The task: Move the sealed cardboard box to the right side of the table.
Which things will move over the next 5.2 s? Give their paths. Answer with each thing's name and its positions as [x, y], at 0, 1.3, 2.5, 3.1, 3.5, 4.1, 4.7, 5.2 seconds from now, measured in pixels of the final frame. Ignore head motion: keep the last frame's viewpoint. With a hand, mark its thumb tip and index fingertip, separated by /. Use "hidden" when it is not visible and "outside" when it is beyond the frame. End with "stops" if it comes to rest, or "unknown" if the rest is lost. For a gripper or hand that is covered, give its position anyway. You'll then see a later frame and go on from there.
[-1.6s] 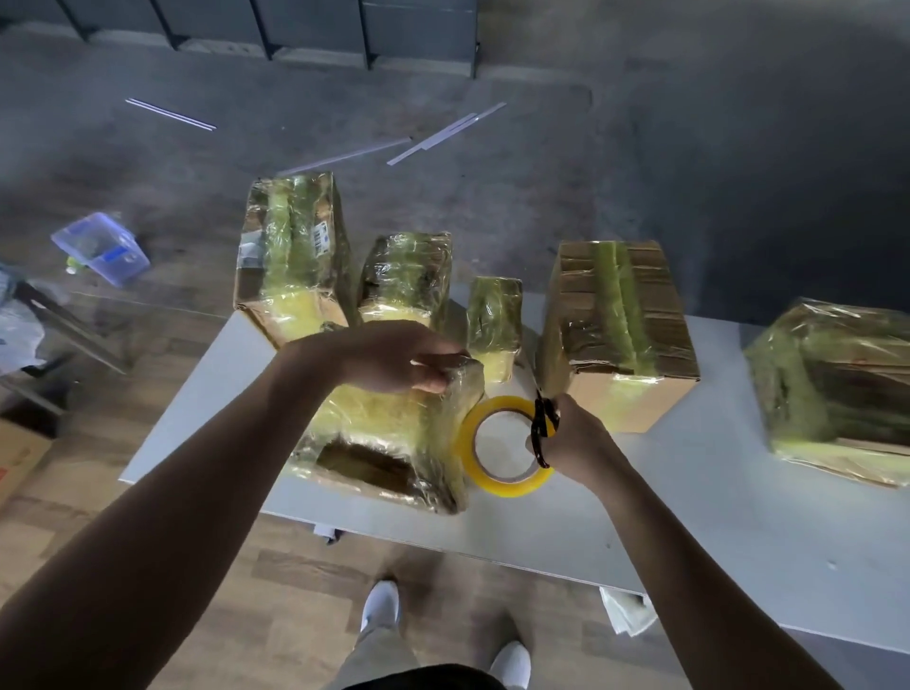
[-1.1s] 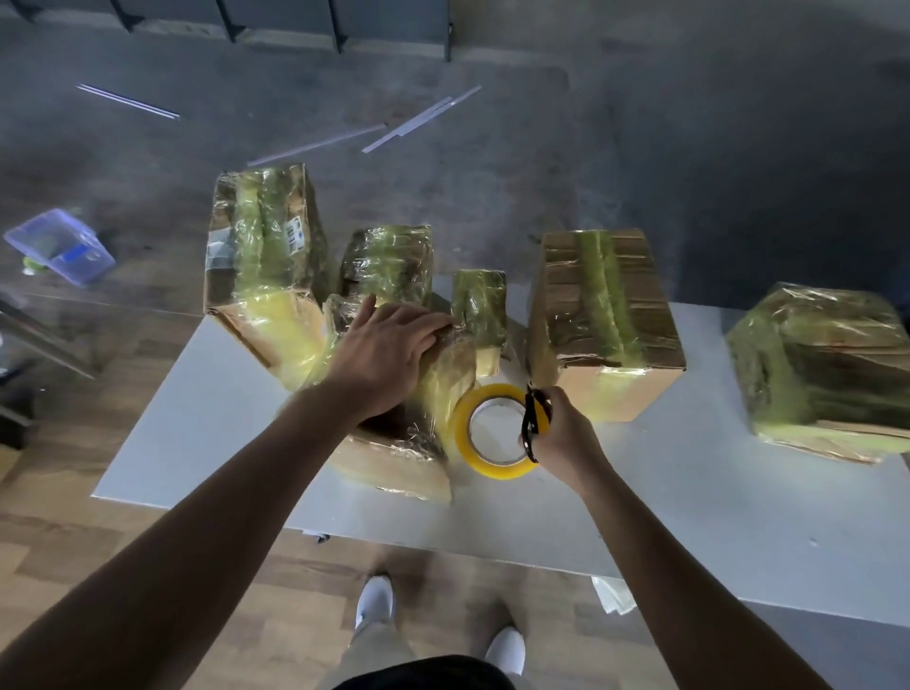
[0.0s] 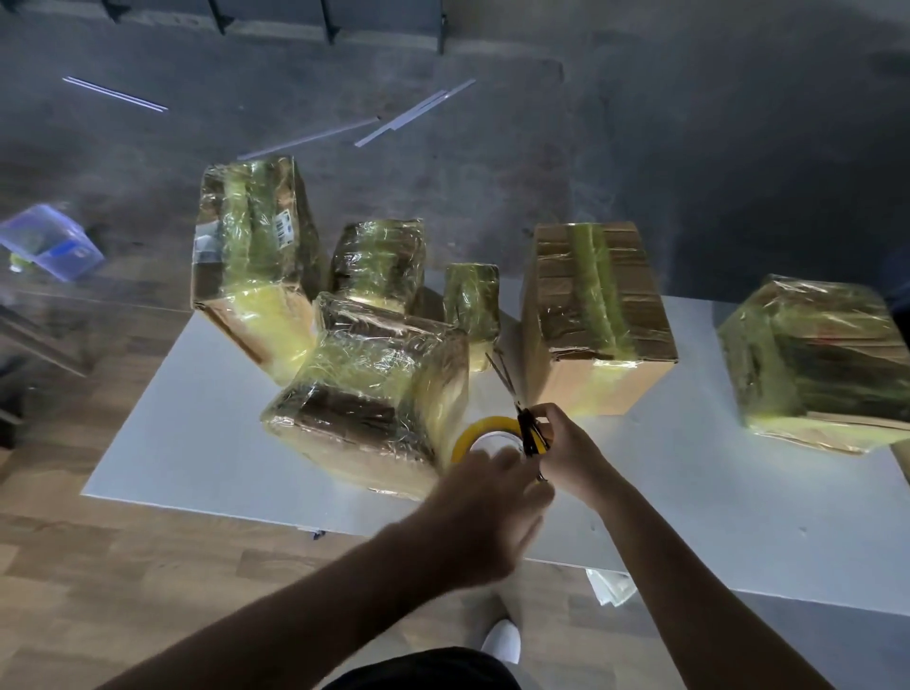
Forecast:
roll of yellow packing tape: [492, 444] [507, 487] [519, 478] [521, 480] [521, 479] [521, 479] [521, 482] [500, 493]
left hand: [533, 517]/[527, 501] [459, 512]/[458, 522] [468, 492]/[468, 505] [463, 497]/[468, 507] [462, 493]/[466, 507] [463, 488]/[464, 503] [455, 492]/[465, 500] [431, 507]/[443, 510]
right hand: [524, 458]/[523, 419] [543, 441]/[562, 435] [529, 431]/[556, 418] [524, 432]/[550, 412] [531, 426]/[555, 413] [520, 429]/[546, 418] [528, 433]/[558, 422] [530, 435]/[564, 427]

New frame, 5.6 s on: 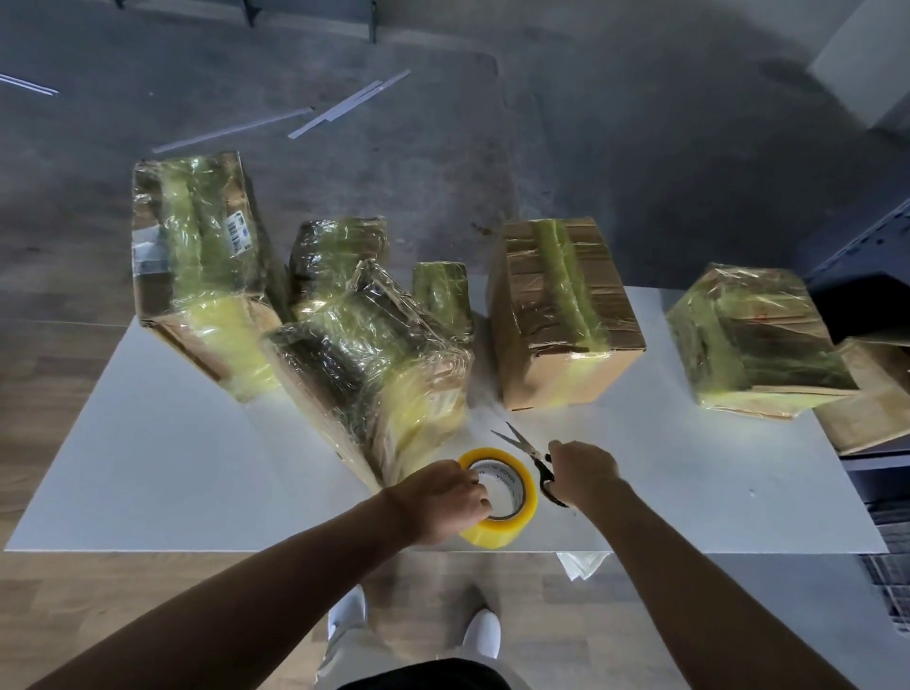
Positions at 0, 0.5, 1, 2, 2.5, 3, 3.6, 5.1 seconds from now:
worn cardboard box heavily wrapped in tape: [374, 373] [374, 373] [378, 373] [372, 370] [381, 404] [513, 333] [548, 271] [820, 148]
left hand: [434, 520]/[444, 524] [452, 539]/[456, 539] [469, 536]/[483, 525] [418, 434]/[415, 362] [366, 352]/[345, 346] [433, 325]/[368, 280] [354, 249]/[404, 264] [716, 100]/[674, 168]
right hand: [550, 477]/[558, 458] [515, 441]/[509, 420] [447, 410]/[452, 409] [445, 434]/[432, 404] unknown

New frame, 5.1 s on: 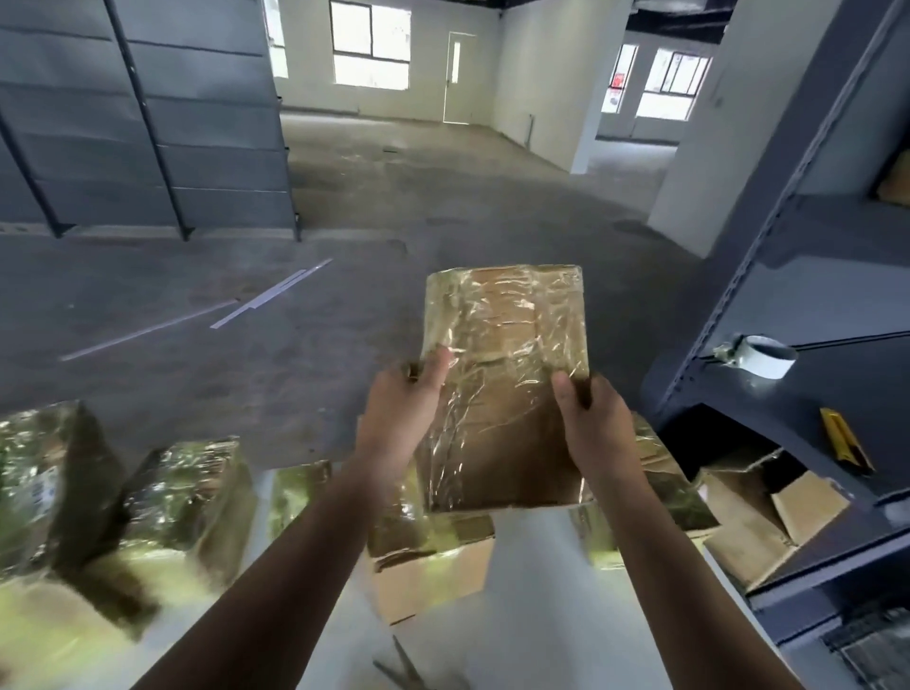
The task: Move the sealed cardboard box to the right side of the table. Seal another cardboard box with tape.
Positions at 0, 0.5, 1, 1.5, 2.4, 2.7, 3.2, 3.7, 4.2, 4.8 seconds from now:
worn cardboard box heavily wrapped in tape: [505, 387] [547, 423] [522, 477] [520, 490] [536, 492] stops
brown cardboard box with a yellow tape strip: [427, 548] [427, 548] [427, 548] [427, 548] [412, 500] [385, 489] [357, 414] [286, 485] [163, 621] outside
left hand: [446, 342]/[439, 389] [507, 413]/[515, 417] [489, 460]/[502, 464] [540, 532]/[525, 496] [393, 498]/[343, 487] [402, 476]/[337, 452] [351, 438]/[323, 408] [288, 503]/[232, 470] [176, 594]/[75, 568] outside
right hand: [557, 371]/[565, 393] [591, 385]/[598, 395] [561, 430]/[566, 430] [543, 484]/[536, 459] [424, 479]/[462, 451] [405, 480]/[431, 457] [357, 444]/[431, 376] [320, 523]/[368, 397] [214, 581]/[261, 453] outside/[85, 636]

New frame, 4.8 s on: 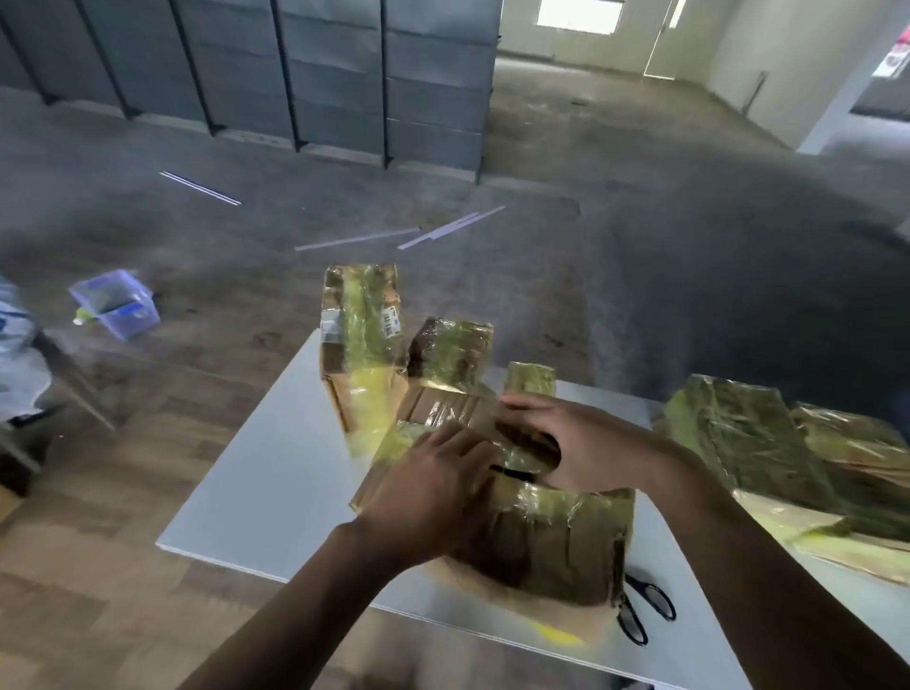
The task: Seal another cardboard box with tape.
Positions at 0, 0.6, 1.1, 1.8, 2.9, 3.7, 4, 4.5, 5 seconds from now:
brown cardboard box with a yellow tape strip: [500, 509] [413, 492] [416, 496] [421, 503] stops
roll of yellow packing tape: [560, 630] [560, 630] [560, 630] [560, 630] [582, 495] [519, 378] [487, 388] [464, 400] [448, 413]
left hand: [492, 486]/[494, 469] [430, 478]/[440, 462] [436, 498]/[429, 472] [565, 493]/[531, 494] [562, 486]/[541, 459] [466, 388]/[494, 378] [429, 376]/[444, 369] [411, 391]/[411, 394] [368, 402]/[372, 411]
right hand: [524, 477]/[485, 405] [457, 483]/[430, 438] [465, 447]/[459, 444] [567, 506]/[563, 505] [619, 516]/[622, 536] [535, 403]/[554, 374] [507, 409]/[517, 369] [462, 420]/[475, 379] [443, 432]/[446, 380]

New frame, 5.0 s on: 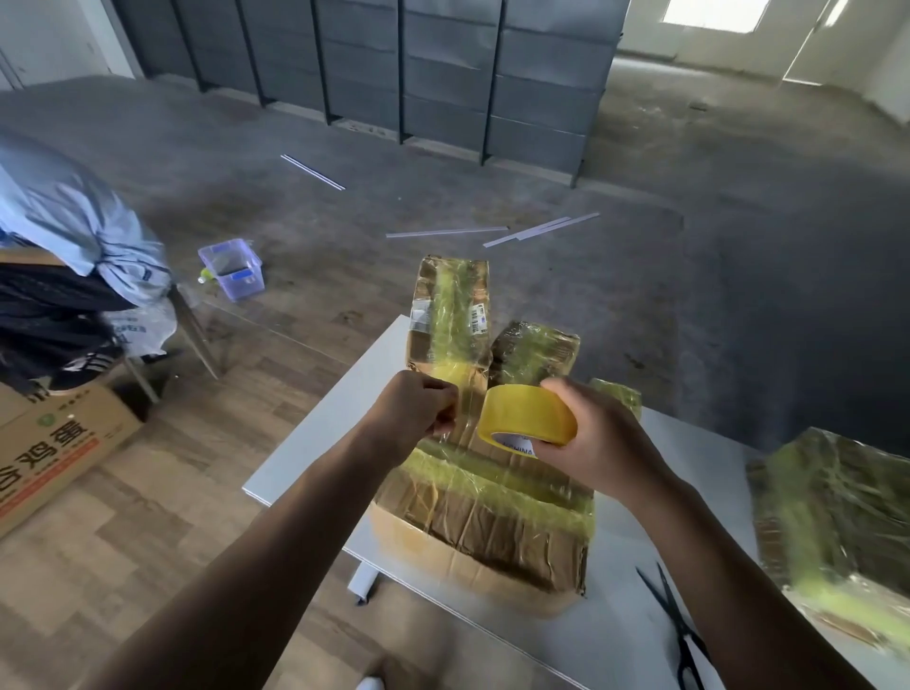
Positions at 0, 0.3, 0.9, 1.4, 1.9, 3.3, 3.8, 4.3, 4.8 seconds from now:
roll of yellow packing tape: [528, 420] [515, 426] [505, 456] [506, 467] [496, 468] [496, 472] [497, 455] [534, 480] [552, 484]
left hand: [452, 396]/[455, 405] [453, 401]/[441, 401] [412, 412]/[394, 414] [377, 421]/[369, 423] [383, 435]/[378, 440] [389, 463]/[382, 470] [408, 429]/[399, 448] [419, 428]/[403, 453] [426, 430]/[402, 454]
right hand: [525, 440]/[535, 387] [511, 455]/[516, 391] [505, 467]/[494, 417] [462, 454]/[446, 420] [452, 446]/[431, 420] [448, 456]/[435, 421] [493, 472]/[501, 410] [547, 491]/[521, 427] [564, 494]/[548, 430]

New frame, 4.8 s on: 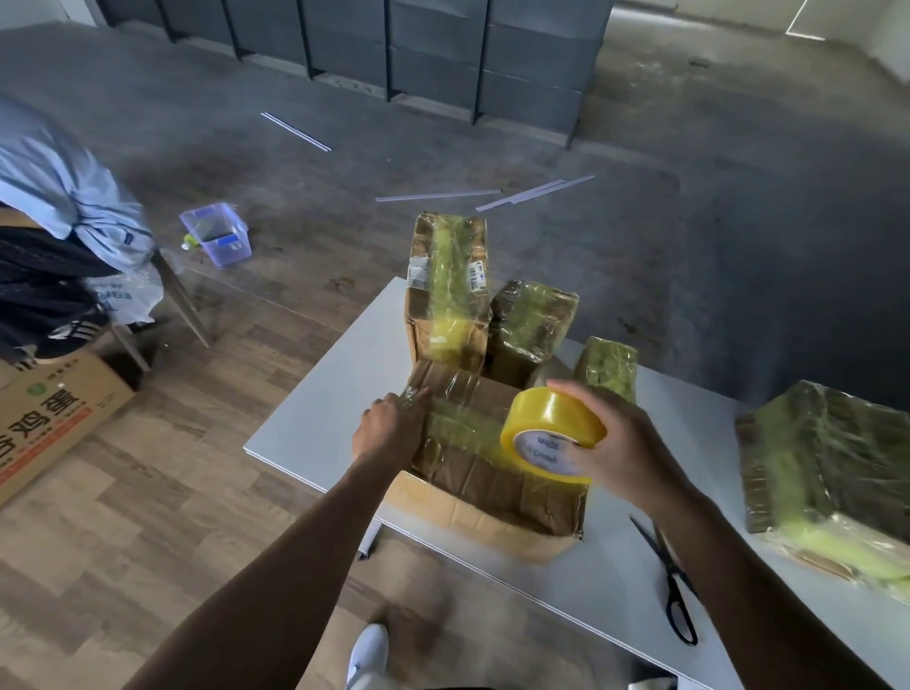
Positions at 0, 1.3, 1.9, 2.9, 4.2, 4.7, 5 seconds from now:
brown cardboard box with a yellow tape strip: [491, 461] [491, 461] [493, 461] [494, 456] [497, 459] [576, 453] [561, 445]
roll of yellow packing tape: [553, 434] [644, 490] [664, 523] [646, 528] [635, 523] [688, 414] [662, 381]
left hand: [428, 386]/[403, 410] [488, 413]/[484, 385] [496, 416]/[487, 384] [528, 496]/[532, 462] [544, 538]/[604, 477] [610, 510]/[612, 396] [581, 495]/[581, 377]
right hand: [566, 441]/[551, 380] [647, 480]/[613, 423] [655, 499]/[611, 448] [637, 504]/[601, 455] [634, 512]/[608, 457] [703, 415]/[696, 339] [667, 386]/[707, 321]

